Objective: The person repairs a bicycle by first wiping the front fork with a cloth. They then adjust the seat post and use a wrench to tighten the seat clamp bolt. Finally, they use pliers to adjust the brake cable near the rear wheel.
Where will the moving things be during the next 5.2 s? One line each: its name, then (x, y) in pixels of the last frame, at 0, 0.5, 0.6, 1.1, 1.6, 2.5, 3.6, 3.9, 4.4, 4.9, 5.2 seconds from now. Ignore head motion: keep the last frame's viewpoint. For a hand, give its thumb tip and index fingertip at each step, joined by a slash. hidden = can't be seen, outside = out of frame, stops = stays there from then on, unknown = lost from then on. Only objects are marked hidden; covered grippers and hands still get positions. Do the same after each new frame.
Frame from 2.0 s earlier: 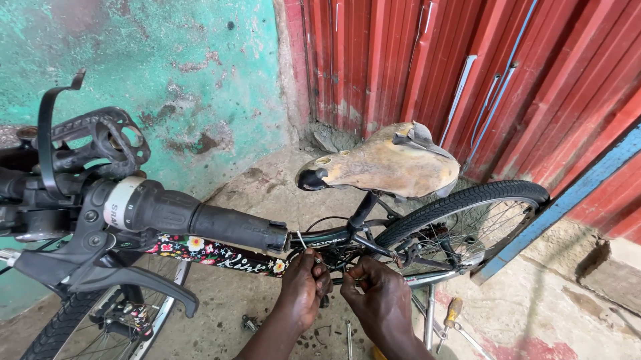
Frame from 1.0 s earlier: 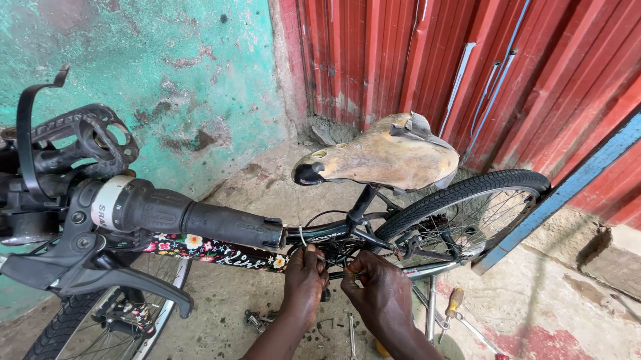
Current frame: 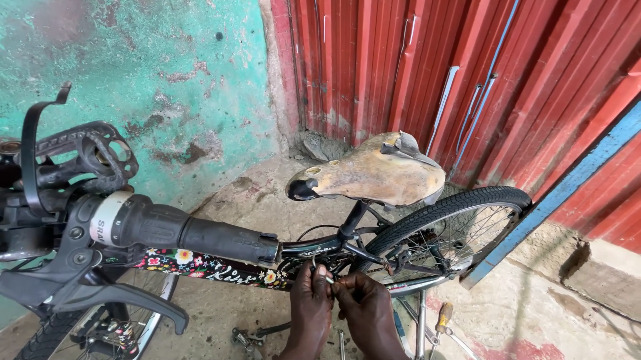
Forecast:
brake cable with silver guide tube: (320, 271) (312, 267) (312, 267) (323, 275) (325, 277) (350, 269) (404, 281) (380, 287) (369, 276) (380, 274) (372, 261)
left hand: (322, 270)/(330, 276) (313, 263)/(319, 267) (315, 265)/(319, 265) (319, 265)/(327, 271) (322, 268)/(328, 274) (349, 285)/(345, 292) (403, 294)/(394, 295) (374, 296)/(365, 298) (367, 296)/(358, 269) (377, 292)/(375, 279) (369, 280)/(368, 276)
right hand: (336, 289)/(334, 297) (340, 293)/(339, 298) (340, 293)/(339, 299) (340, 292)/(341, 294) (344, 294)/(342, 291) (363, 260)/(359, 259) (411, 249)/(408, 255) (418, 237)/(414, 243) (427, 235)/(421, 237) (417, 227)/(415, 227) (404, 265)/(403, 261)

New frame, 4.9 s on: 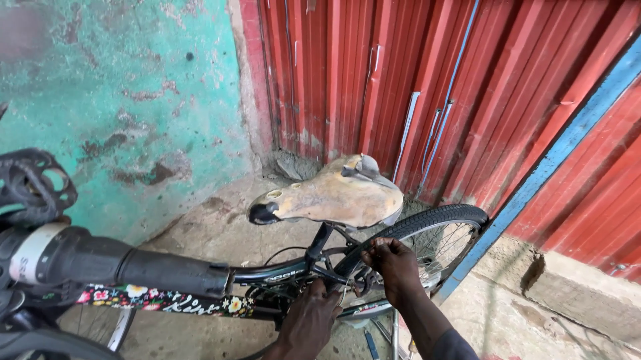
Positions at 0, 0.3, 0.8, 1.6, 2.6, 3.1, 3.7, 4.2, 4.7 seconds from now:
brake cable with silver guide tube: (343, 293) (336, 279) (338, 274) (336, 275) (335, 276) (337, 272) (335, 271) (341, 274) (342, 276)
left hand: (339, 312)/(338, 298) (333, 300)/(332, 295) (334, 292)/(329, 291) (331, 291)/(332, 281) (329, 290)/(330, 283) (333, 286)/(331, 279) (329, 287)/(331, 274) (333, 298)/(337, 286) (329, 302)/(329, 293)
right hand: (378, 244)/(376, 244) (367, 283)/(365, 279) (358, 301)/(367, 275) (343, 285)/(370, 269) (362, 294)/(369, 264) (365, 297)/(361, 286) (352, 300)/(354, 283) (346, 256)/(345, 250) (347, 250)/(339, 253)

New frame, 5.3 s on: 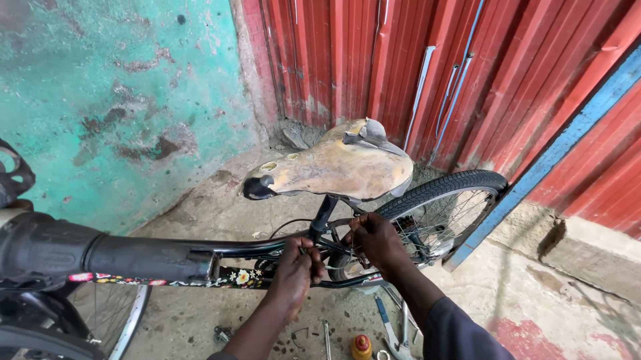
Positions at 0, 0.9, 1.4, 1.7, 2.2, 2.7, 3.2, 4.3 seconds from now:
left hand: (309, 259)/(311, 244) outside outside outside outside outside outside (312, 270)/(320, 275)
right hand: (353, 223)/(352, 229) (367, 242)/(376, 237) (394, 347)/(405, 352) outside outside outside outside (326, 261)/(326, 265)

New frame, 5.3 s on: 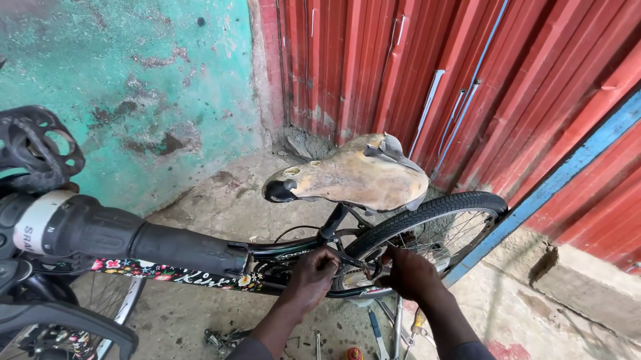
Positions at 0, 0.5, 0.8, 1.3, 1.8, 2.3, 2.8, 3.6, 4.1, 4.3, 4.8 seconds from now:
brake cable with silver guide tube: (342, 268) (329, 271) (323, 271) (340, 268) (356, 258) (356, 261) (358, 256) stops
left hand: (336, 266)/(340, 268) (330, 283)/(323, 285) (327, 281)/(319, 291) (333, 283)/(330, 277) (339, 277)/(342, 274) (351, 275)/(346, 266) (351, 270)/(349, 261) stops
right hand: (381, 284)/(383, 264) (378, 283)/(375, 274) (375, 285)/(371, 276) (373, 283)/(369, 276) (372, 282)/(376, 262) (362, 264)/(367, 258) (361, 259)/(364, 256) (362, 257)/(358, 258) (357, 257)/(361, 250) stops

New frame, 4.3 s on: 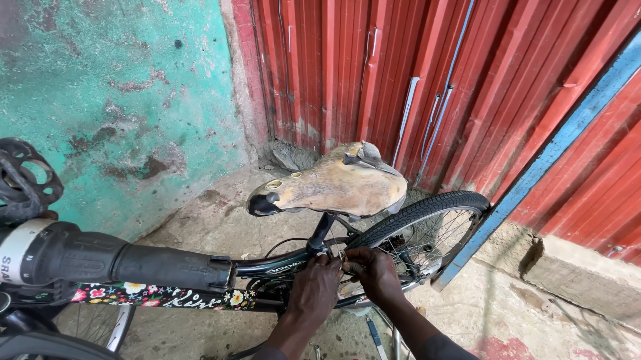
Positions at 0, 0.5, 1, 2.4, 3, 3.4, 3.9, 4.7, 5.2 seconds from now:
brake cable with silver guide tube: (342, 259) (340, 261) (341, 263) (337, 271) (347, 257) (338, 259) (332, 260) stops
small metal cable bolt: hidden hidden hidden (302, 266) (303, 274) (316, 278) (318, 253) (324, 247) (325, 249)
left hand: (337, 273)/(335, 264) (336, 273)/(335, 263) (339, 275)/(336, 264) (306, 270)/(306, 261) (307, 256)/(313, 256) (324, 256)/(336, 254) (316, 253)/(329, 249) (322, 257)/(318, 251) (325, 260)/(321, 255)
right hand: (341, 265)/(345, 257) (340, 265)/(345, 253) (355, 265)/(353, 264) (349, 257)/(348, 261) (360, 230)/(351, 237) (328, 265)/(331, 261) (322, 258)/(323, 254) (326, 252)/(334, 242) (327, 258)/(324, 247)

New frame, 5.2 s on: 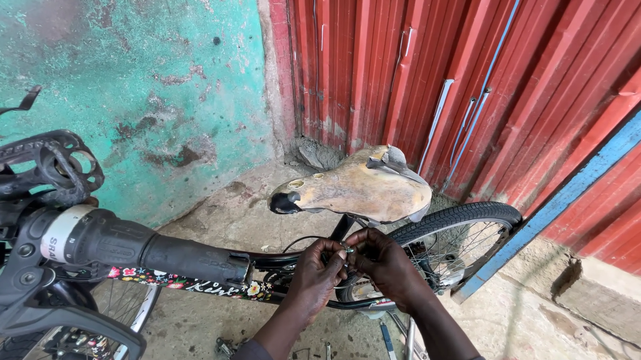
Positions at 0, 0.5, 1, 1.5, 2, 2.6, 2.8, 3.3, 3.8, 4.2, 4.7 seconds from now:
brake cable with silver guide tube: (355, 258) (363, 244) (351, 252) (374, 243) (371, 240) (361, 245) (363, 244) (360, 243) (345, 249) stops
small metal cable bolt: (348, 249) (338, 245) (340, 247) (327, 237) (321, 234) (325, 237) (327, 237) (327, 236) (336, 240) (341, 246) (340, 247)
left hand: (347, 261)/(342, 255) (337, 253)/(334, 250) (330, 247)/(333, 246) (322, 241)/(324, 241) (315, 235)/(316, 236) (320, 239)/(321, 239) (321, 239)/(322, 239) (322, 239)/(324, 238) (327, 244)/(329, 244) (335, 249)/(335, 250) (336, 251)/(336, 251)
right hand: (349, 259)/(347, 248) (364, 240)/(370, 259) (363, 249)/(349, 251) (380, 223)/(375, 236) (375, 225)/(384, 229) (365, 231)/(369, 234) (365, 231)/(368, 235) (364, 233)/(364, 238) (356, 237)/(350, 256) (352, 239)/(347, 257) (353, 240)/(346, 254)

